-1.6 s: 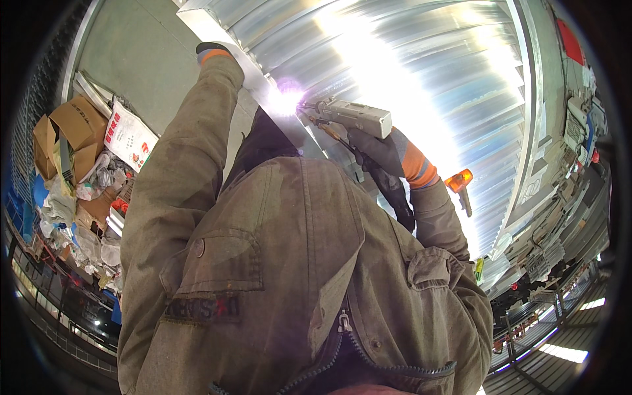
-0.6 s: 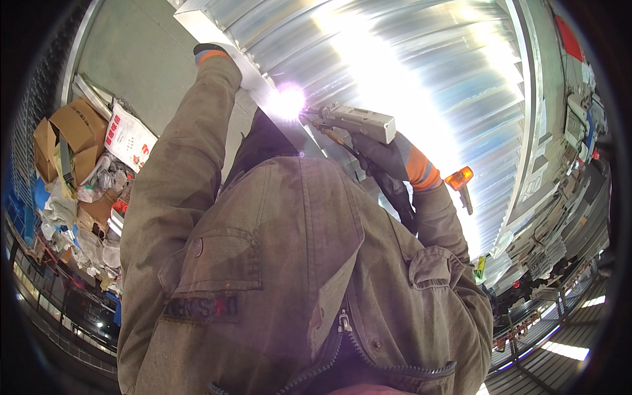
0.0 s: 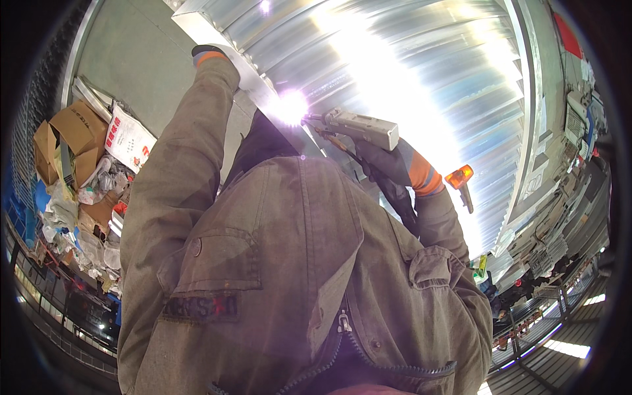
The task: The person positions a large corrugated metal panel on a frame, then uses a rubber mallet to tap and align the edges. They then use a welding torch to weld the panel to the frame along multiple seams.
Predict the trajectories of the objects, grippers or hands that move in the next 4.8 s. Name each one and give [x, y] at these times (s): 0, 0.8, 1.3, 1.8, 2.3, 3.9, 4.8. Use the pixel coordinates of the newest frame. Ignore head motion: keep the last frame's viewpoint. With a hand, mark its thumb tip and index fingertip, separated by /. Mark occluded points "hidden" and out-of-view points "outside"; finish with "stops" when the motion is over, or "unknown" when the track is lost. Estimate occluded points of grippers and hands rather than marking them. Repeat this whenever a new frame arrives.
silver handheld welding torch with black cable: [359, 128] [365, 138] [406, 157] [459, 206] [424, 316] [415, 293] [408, 257]
left hand: [224, 57]/[217, 54] [237, 55]/[223, 49] [220, 43]/[214, 35] [385, 244]/[397, 227] [360, 328]/[359, 317] [381, 297]/[396, 284] [403, 287]/[408, 270]
right hand: [360, 149]/[348, 133] [365, 157]/[355, 140] [405, 189]/[394, 163] [428, 257]/[439, 221] [289, 217]/[277, 210] [351, 270]/[352, 269] [395, 282]/[401, 271]

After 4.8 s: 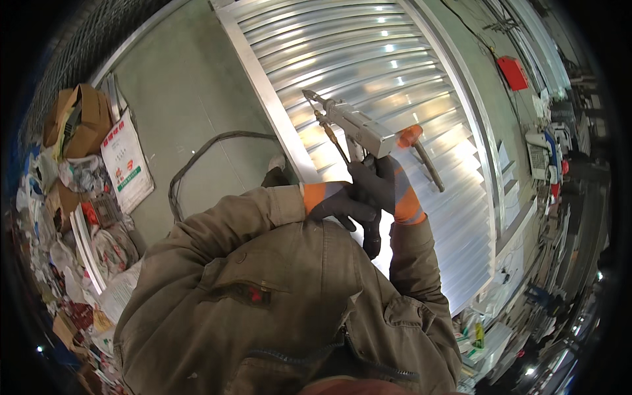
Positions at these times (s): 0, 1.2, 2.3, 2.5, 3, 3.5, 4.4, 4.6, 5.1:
silver handheld welding torch with black cable: [355, 126] [324, 74] [306, 76] [306, 76] [306, 75] [307, 75] [310, 76] stops
left hand: [373, 216]/[377, 212] [237, 67]/[236, 76] [238, 69]/[236, 77] [239, 69]/[237, 77] [238, 69]/[236, 78] [240, 70]/[238, 78] [242, 68]/[239, 76] [242, 68]/[239, 76] [233, 92]/[229, 92]
right hand: [352, 174]/[356, 159] [316, 83]/[315, 88] [301, 83]/[297, 88] [302, 82]/[298, 88] [301, 80]/[299, 86] [301, 81]/[298, 87] [302, 83]/[300, 89] [309, 89]/[301, 91] [310, 85]/[304, 91]

